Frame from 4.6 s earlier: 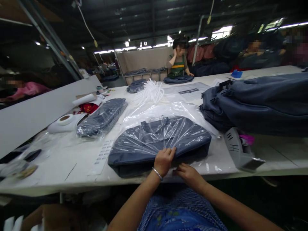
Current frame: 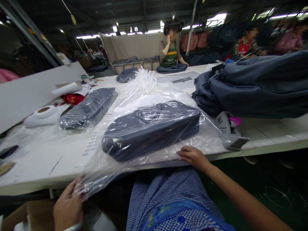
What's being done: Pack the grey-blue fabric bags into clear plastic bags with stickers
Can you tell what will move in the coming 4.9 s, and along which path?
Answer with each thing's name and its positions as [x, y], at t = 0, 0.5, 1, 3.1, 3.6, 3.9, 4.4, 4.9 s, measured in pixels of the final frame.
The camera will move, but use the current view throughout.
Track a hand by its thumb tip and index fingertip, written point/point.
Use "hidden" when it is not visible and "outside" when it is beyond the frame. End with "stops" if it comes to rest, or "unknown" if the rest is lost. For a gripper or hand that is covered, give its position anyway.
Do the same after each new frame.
clear plastic bag: [150, 140] [149, 140] [149, 142] [161, 138] [161, 138] [161, 138] [147, 141] [148, 141]
white foam strip: hidden hidden hidden hidden hidden [2, 217] [248, 122] [225, 187]
left hand: [81, 180]/[82, 177] [155, 153]/[161, 137] [146, 143]/[153, 134] unknown
right hand: [181, 159]/[178, 154] [177, 150]/[174, 151] [193, 174]/[187, 172] unknown

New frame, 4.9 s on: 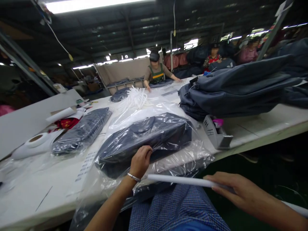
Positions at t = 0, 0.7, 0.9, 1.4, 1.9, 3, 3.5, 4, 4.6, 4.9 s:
clear plastic bag: [143, 154] [145, 150] [145, 150] [144, 152] [146, 153] [151, 156] [149, 156] [147, 152] stops
white foam strip: [217, 185] [142, 157] [140, 155] [147, 149] hidden hidden hidden hidden hidden hidden
left hand: [150, 151]/[153, 151] [148, 132]/[148, 133] [147, 138]/[148, 138] [152, 159]/[152, 161] [158, 172]/[159, 175] [123, 162]/[121, 150] [125, 160]/[123, 149] [129, 168]/[131, 155] [120, 168]/[131, 158] [119, 167]/[131, 158]
right hand: [213, 187]/[203, 182] [134, 163]/[133, 161] [141, 156]/[139, 155] [145, 156]/[144, 155] [168, 191]/[162, 189] [180, 140]/[175, 131] [178, 139]/[174, 131] [183, 147]/[176, 142] [194, 142]/[183, 137] [187, 179]/[179, 169]

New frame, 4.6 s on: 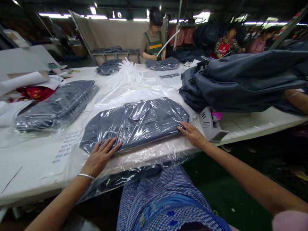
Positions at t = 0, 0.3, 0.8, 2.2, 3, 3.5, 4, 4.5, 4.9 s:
grey-blue fabric bag: [136, 125] [135, 127] [134, 126] [149, 123] [150, 123] [149, 123] [149, 124] [146, 123] [146, 124]
clear plastic bag: [136, 137] [135, 138] [134, 133] [148, 125] stops
left hand: [107, 153]/[121, 144] [107, 152]/[121, 144] [107, 152]/[122, 144] [81, 165]/[85, 159] [73, 160]/[77, 154] [91, 168]/[85, 153] [78, 160]/[81, 158] [79, 136]/[80, 138] [91, 138]/[87, 144]
right hand: [188, 133]/[178, 127] [177, 168]/[171, 159] [164, 131]/[162, 131] [156, 126]/[157, 127] [156, 125]/[158, 127] [156, 126]/[158, 127] [156, 125]/[158, 127] [157, 124]/[159, 128] [154, 124]/[160, 128]

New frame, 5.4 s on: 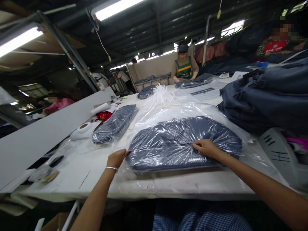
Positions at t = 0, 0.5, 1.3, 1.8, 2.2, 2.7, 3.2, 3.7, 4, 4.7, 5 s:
grey-blue fabric bag: [182, 144] [182, 144] [164, 149] [162, 148] [162, 146] [163, 147] [163, 149] [163, 149] [165, 149] stops
clear plastic bag: [182, 146] [182, 145] [164, 150] [164, 149] [164, 146] [165, 148] stops
left hand: [129, 152]/[125, 157] [144, 154]/[145, 151] [158, 164]/[162, 156] [157, 165]/[162, 157] [156, 165]/[160, 156] unknown
right hand: [193, 145]/[199, 151] [192, 145]/[198, 150] [245, 173]/[240, 160] [241, 139]/[240, 142] [244, 130]/[243, 130] [268, 150]/[274, 138] [267, 164]/[265, 163] [237, 155]/[236, 151] [243, 149]/[238, 148] [239, 166]/[232, 165] [230, 145]/[224, 143]

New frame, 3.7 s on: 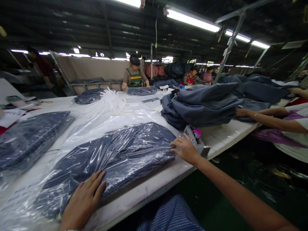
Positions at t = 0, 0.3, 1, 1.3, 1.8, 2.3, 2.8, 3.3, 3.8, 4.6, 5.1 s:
grey-blue fabric bag: [111, 164] [114, 163] [116, 162] [114, 162] [114, 162] [112, 161] [115, 161] [117, 163] [130, 155] stops
clear plastic bag: [111, 166] [112, 166] [115, 165] [112, 165] [112, 165] [111, 162] [114, 162] [116, 164] [130, 157] stops
left hand: [102, 189]/[106, 174] [103, 185]/[102, 170] [104, 187]/[103, 172] [104, 187]/[103, 172] [104, 186]/[99, 170] [99, 187]/[97, 184] unknown
right hand: [172, 149]/[171, 146] [173, 144]/[171, 144] [173, 157]/[169, 158] [167, 143]/[164, 142] [173, 151]/[170, 151] [165, 142]/[166, 143] [165, 145]/[166, 146] [162, 144]/[163, 146] stops

